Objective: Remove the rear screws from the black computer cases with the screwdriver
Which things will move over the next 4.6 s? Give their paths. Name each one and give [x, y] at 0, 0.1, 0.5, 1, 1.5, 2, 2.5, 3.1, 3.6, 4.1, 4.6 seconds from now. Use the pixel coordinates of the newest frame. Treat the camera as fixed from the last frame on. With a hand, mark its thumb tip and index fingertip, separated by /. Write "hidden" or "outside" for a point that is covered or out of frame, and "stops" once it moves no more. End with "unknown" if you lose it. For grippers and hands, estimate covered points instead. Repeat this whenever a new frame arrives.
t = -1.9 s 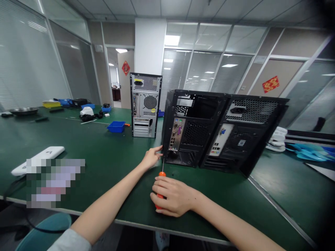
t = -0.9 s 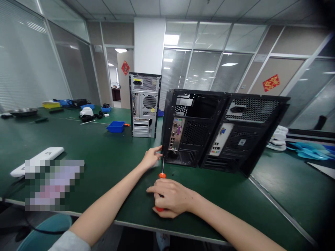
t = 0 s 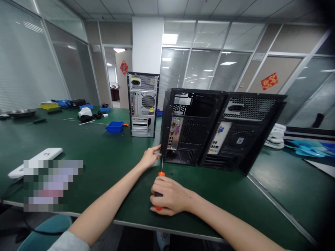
right hand: [151, 210]/[155, 203] [151, 211]/[156, 203] [156, 214]/[154, 201] [157, 215]/[152, 203] [158, 216]/[153, 204] [158, 215]/[155, 206] [155, 217]/[160, 206] [155, 218]/[151, 200] [155, 218]/[155, 199] [155, 221]/[155, 198] [156, 214]/[160, 202]

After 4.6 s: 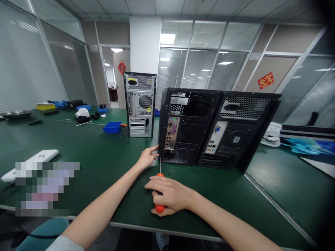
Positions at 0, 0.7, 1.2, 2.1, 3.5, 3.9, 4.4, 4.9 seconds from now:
right hand: [152, 215]/[156, 202] [151, 211]/[158, 201] [154, 229]/[159, 201] [154, 220]/[149, 199] [154, 227]/[159, 201] [153, 225]/[159, 199] [151, 225]/[157, 197] [154, 216]/[156, 200]

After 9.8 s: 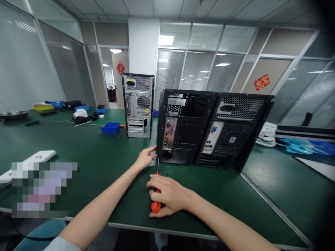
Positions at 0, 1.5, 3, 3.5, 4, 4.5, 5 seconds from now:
right hand: [151, 223]/[154, 200] [153, 230]/[153, 197] [152, 227]/[150, 196] [153, 225]/[153, 195] [151, 225]/[149, 192] [152, 222]/[157, 194] [151, 221]/[159, 196]

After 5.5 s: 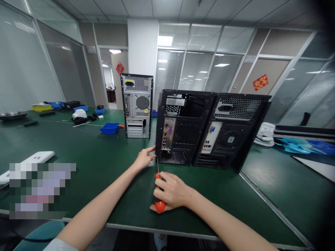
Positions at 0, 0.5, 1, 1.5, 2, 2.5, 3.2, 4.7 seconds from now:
right hand: [150, 213]/[158, 194] [151, 206]/[149, 191] [153, 200]/[155, 196] [151, 209]/[156, 194] [155, 212]/[154, 192] [154, 209]/[151, 191] [152, 211]/[153, 192] [150, 212]/[158, 193]

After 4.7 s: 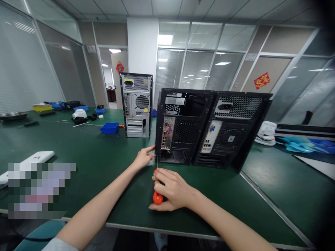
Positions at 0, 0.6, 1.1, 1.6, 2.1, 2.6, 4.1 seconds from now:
right hand: [149, 211]/[157, 193] [148, 212]/[156, 188] [149, 217]/[156, 187] [149, 208]/[152, 183] [152, 202]/[149, 185] [150, 201]/[148, 198] [151, 208]/[149, 199]

